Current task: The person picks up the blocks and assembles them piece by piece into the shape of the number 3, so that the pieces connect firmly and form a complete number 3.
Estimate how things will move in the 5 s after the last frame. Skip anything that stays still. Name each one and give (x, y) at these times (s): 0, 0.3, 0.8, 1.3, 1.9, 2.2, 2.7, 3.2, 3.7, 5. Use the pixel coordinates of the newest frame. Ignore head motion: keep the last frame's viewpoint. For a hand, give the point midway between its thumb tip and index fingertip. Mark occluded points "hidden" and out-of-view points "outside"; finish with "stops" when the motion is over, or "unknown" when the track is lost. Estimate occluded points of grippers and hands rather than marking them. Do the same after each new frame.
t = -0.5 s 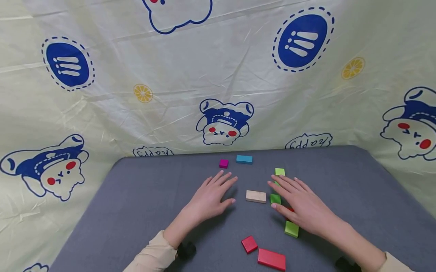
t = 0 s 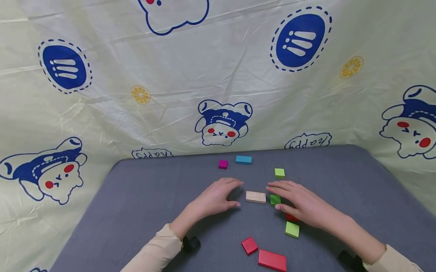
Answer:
natural wood rectangular block: (255, 197) (255, 197) (255, 197) (256, 199) (244, 199) (238, 200) (233, 200) stops
green square block: (275, 199) (275, 199) (275, 199) (275, 199) (275, 199) (275, 199) (275, 199) (275, 200) (270, 201) (247, 200)
left hand: (249, 193) (253, 194) (258, 196) (258, 198) (247, 198) (241, 199) (236, 199) stops
right hand: (278, 198) (279, 198) (281, 199) (280, 198) (281, 198) (282, 199) (282, 199) (281, 201) (277, 200) (254, 199)

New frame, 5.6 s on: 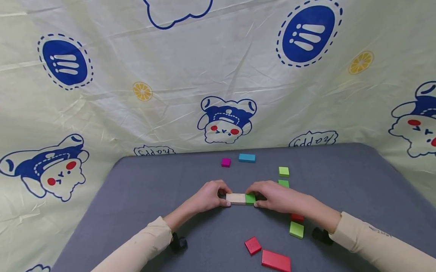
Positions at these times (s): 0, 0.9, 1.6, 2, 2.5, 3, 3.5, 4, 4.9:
small red square block: (297, 218) (297, 218) (297, 218) (296, 214) (294, 212) (283, 207) (270, 207) (262, 211) (258, 213)
right hand: (256, 199) (268, 197) (288, 206) (299, 212) (298, 212) (287, 207) (275, 206) (266, 210) (266, 211)

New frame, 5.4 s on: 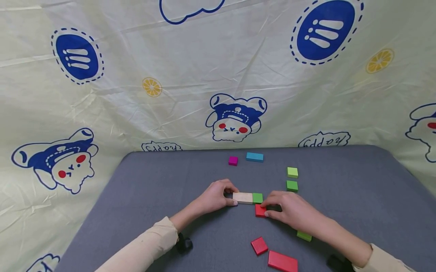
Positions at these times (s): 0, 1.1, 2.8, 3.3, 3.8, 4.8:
right hand: (270, 210) (267, 208) (268, 209) (270, 203) (292, 187) (292, 188)

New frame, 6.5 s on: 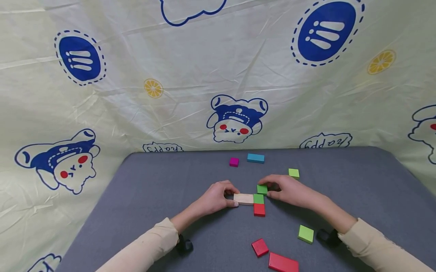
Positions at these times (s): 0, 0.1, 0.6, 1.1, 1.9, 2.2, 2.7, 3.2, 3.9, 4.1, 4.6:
lime green square block: (306, 234) (306, 234) (306, 234) (306, 234) (306, 234) (306, 234) (306, 234) (306, 234) (304, 233) (301, 234) (284, 229)

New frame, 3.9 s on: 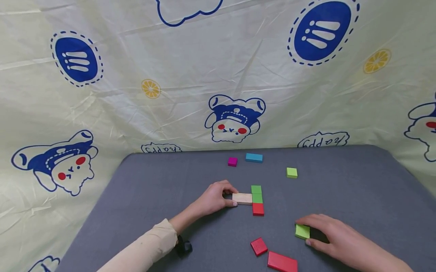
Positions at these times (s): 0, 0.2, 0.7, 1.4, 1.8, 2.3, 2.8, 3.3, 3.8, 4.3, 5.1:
lime green square block: (302, 231) (300, 232) (282, 228) (265, 226) (261, 226) (260, 225) (259, 223) stops
right hand: (304, 233) (302, 234) (285, 228) (269, 226) (267, 227) (268, 226) (266, 223) (266, 221) (266, 220) (269, 215) (264, 201)

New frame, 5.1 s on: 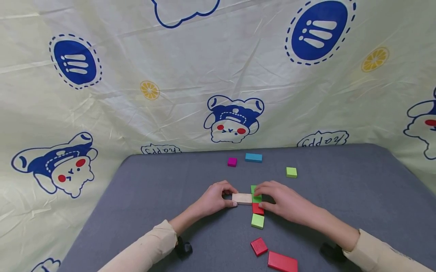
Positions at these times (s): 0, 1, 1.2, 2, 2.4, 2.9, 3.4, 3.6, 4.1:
long red rectangular block: (283, 262) (283, 262) (283, 262) (283, 262) (283, 263) (284, 263) (275, 246) (269, 240) (249, 230)
left hand: (245, 198) (245, 193) (250, 197) (282, 257) (284, 263) (285, 260) (279, 243) (272, 236) (254, 228)

